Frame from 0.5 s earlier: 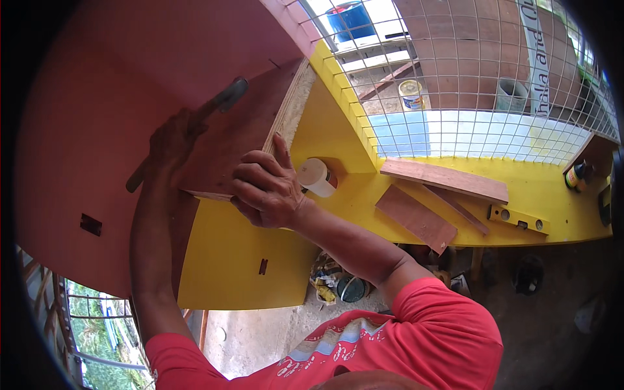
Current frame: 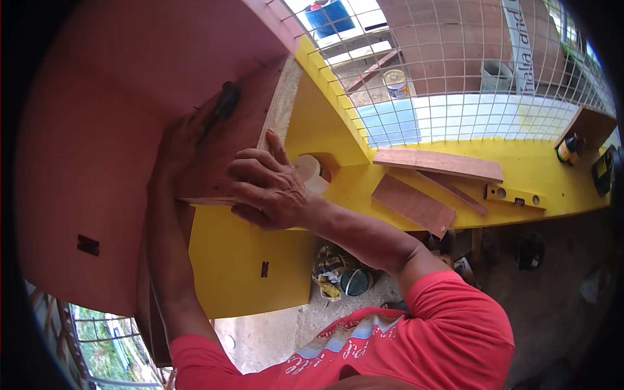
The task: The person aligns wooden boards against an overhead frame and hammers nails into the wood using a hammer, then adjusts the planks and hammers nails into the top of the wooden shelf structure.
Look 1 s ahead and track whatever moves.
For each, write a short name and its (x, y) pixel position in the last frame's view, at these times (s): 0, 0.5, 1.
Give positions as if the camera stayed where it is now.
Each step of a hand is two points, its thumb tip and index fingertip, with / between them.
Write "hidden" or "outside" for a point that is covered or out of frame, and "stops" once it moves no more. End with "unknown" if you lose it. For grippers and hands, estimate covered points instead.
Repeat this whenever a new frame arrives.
claw hammer: (203, 127) (215, 118) (215, 118)
left hand: (203, 121)/(200, 109) (266, 190)/(225, 172) (259, 193)/(229, 183)
right hand: (239, 208)/(232, 190) (301, 82)/(278, 61) (304, 81)/(282, 63)

